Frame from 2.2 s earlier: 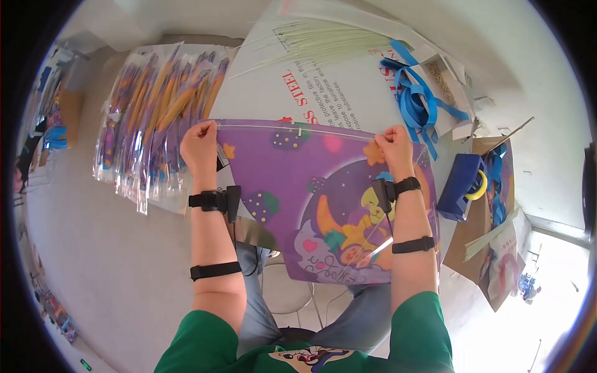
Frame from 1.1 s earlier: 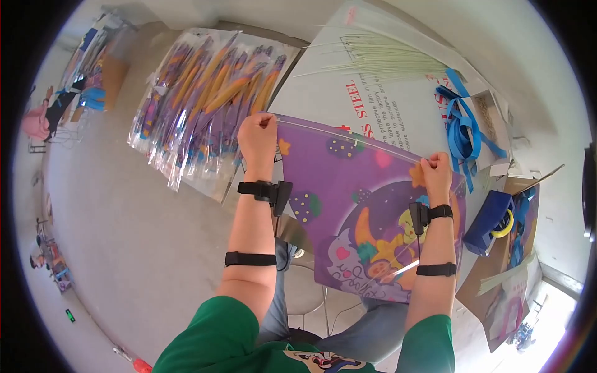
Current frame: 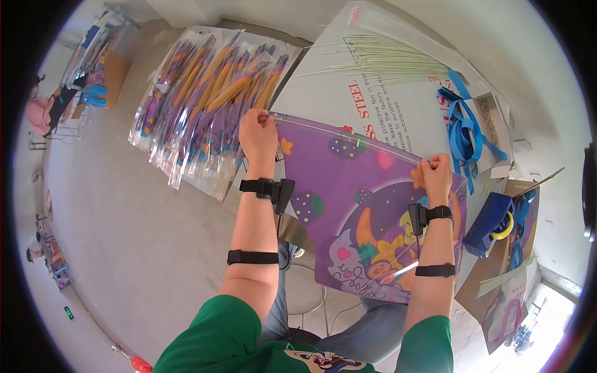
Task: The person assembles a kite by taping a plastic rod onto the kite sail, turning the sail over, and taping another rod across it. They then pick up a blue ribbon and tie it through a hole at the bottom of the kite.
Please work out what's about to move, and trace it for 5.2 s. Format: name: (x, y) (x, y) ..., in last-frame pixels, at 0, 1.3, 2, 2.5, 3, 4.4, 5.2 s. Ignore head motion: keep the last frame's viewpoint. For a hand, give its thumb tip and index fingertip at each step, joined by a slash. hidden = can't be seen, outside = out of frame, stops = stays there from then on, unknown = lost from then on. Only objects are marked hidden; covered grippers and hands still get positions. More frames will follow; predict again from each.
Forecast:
purple cartoon kite sail: (392, 222) (404, 229) (408, 231) (401, 231) (409, 238) (406, 231) (399, 225)
thin pale plastic rod: (362, 142) (374, 144) (375, 143) (377, 146) (380, 147) (374, 144) (363, 140)
piece of clear tape: hidden hidden hidden hidden hidden (460, 258) (365, 145)
left hand: (271, 117)/(265, 115) (318, 138)/(316, 112) (353, 165)/(357, 140) (349, 161)/(353, 137) (352, 158)/(358, 134) (347, 152)/(349, 129) (341, 144)/(352, 134)
right hand: (423, 161)/(433, 159) (425, 164)/(438, 164) (356, 170)/(373, 143) (433, 201)/(449, 186) (489, 251)/(485, 250) (467, 261)/(466, 260) (372, 146)/(370, 144)

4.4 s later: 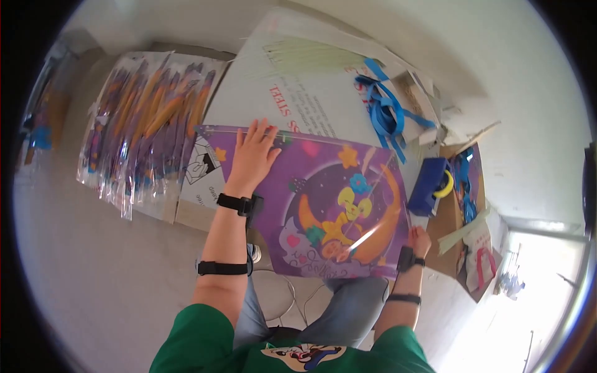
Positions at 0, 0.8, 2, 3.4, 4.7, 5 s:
piece of clear tape: (411, 224) (291, 139) (288, 139) (287, 140) hidden hidden
left hand: (276, 148)/(274, 128) (269, 142)/(277, 132) (274, 144)/(285, 131) (275, 146)/(287, 132) (271, 142)/(274, 127) (261, 142)/(268, 127)
right hand: (419, 225)/(417, 225) (297, 139)/(295, 138) (293, 140)/(298, 142) (288, 165)/(288, 147) (436, 217)/(434, 215) (426, 220)/(424, 220)

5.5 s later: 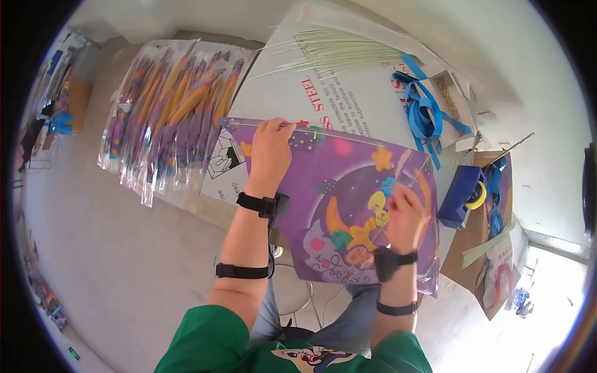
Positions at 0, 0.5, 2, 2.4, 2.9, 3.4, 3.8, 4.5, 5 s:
thin pale plastic rod: (326, 134) (315, 132) (312, 131) (312, 130) (314, 131) (316, 133) (317, 133) (332, 136) (325, 137)
piece of clear tape: (391, 186) (313, 132) (311, 133) (311, 132) (314, 132) (315, 135) hidden hidden hidden
left hand: (284, 137)/(293, 126) (288, 137)/(295, 128) (286, 137)/(295, 130) (286, 137)/(295, 130) (296, 139)/(308, 126) (296, 141)/(307, 129) (302, 148)/(309, 129) (314, 161)/(314, 132) (256, 159)/(224, 138)
right hand: (399, 191)/(396, 185) (313, 136)/(317, 126) (312, 135)/(322, 133) (311, 136)/(322, 133) (311, 134)/(321, 134) (311, 141)/(323, 138) (321, 160)/(327, 141) (333, 195)/(345, 172) (460, 318)/(463, 312)

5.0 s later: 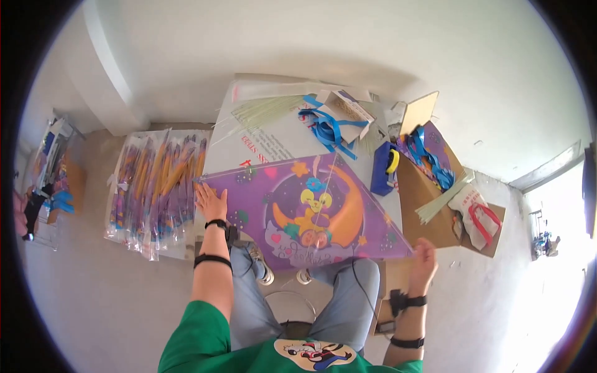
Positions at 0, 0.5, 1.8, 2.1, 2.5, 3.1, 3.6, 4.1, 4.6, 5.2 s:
purple cartoon kite sail: (310, 207) (304, 211) (408, 322) (411, 318) (366, 255) (287, 208) (290, 203) (283, 199) stops
blue ribbon: hidden hidden hidden hidden hidden hidden hidden hidden (336, 136) (392, 183)
left hand: (224, 191)/(202, 183) (206, 205)/(203, 201) (308, 246)/(304, 224) (315, 288)/(322, 276) (258, 224)/(259, 220) (235, 157)/(232, 152) (283, 200)/(280, 183) (283, 197)/(279, 181) stops
right hand: (419, 246)/(419, 241) (508, 230)/(508, 228) (528, 306)/(524, 290) (523, 286)/(515, 271) (470, 254)/(465, 249) (378, 220)/(381, 219) (364, 225)/(371, 213) (366, 179)/(365, 180) (337, 133)/(344, 131) (402, 179)/(400, 180)

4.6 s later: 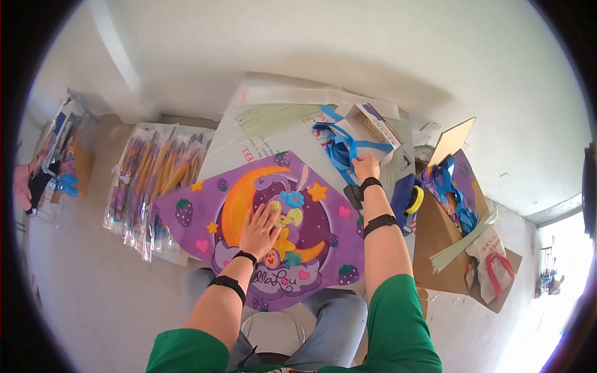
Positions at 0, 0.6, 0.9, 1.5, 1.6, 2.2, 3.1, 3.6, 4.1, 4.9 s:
blue ribbon: (353, 159) (407, 261) (353, 322) (306, 362) (306, 363) (295, 361) (300, 367) stops
left hand: (279, 228)/(277, 209) (279, 225)/(277, 206) (315, 308)/(322, 302) (296, 351)/(307, 348) (296, 351)/(306, 348) (287, 347)/(284, 346) (295, 363)/(297, 359) (297, 372)/(301, 364) stops
right hand: (355, 156)/(363, 154) (421, 259)/(418, 258) (362, 326)/(361, 322) (302, 371)/(307, 372) (302, 371)/(308, 371) (298, 371)/(298, 372) (304, 369)/(304, 371) (310, 368)/(312, 364) stops

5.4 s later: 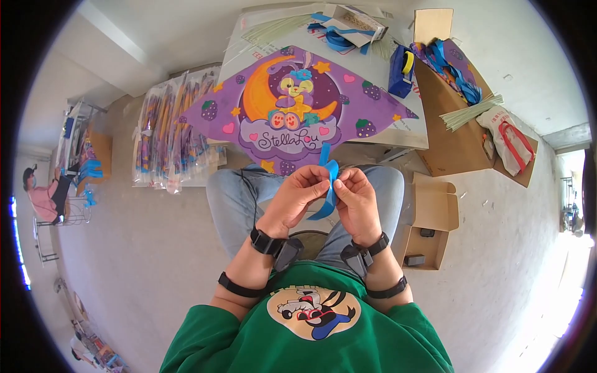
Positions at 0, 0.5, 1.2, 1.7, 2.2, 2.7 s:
blue ribbon: (331, 182) (336, 175) (338, 169) (337, 170) (326, 174) (337, 135)
left hand: (324, 183)/(326, 175) (331, 185)/(332, 175) (333, 189)/(337, 174) (333, 189)/(337, 172) (312, 172)/(320, 159) (240, 69)/(243, 62)
right hand: (337, 180)/(342, 178) (335, 179)/(335, 174) (334, 183)/(328, 188) (333, 182)/(326, 187) (357, 173)/(344, 177) (452, 200)/(452, 187)

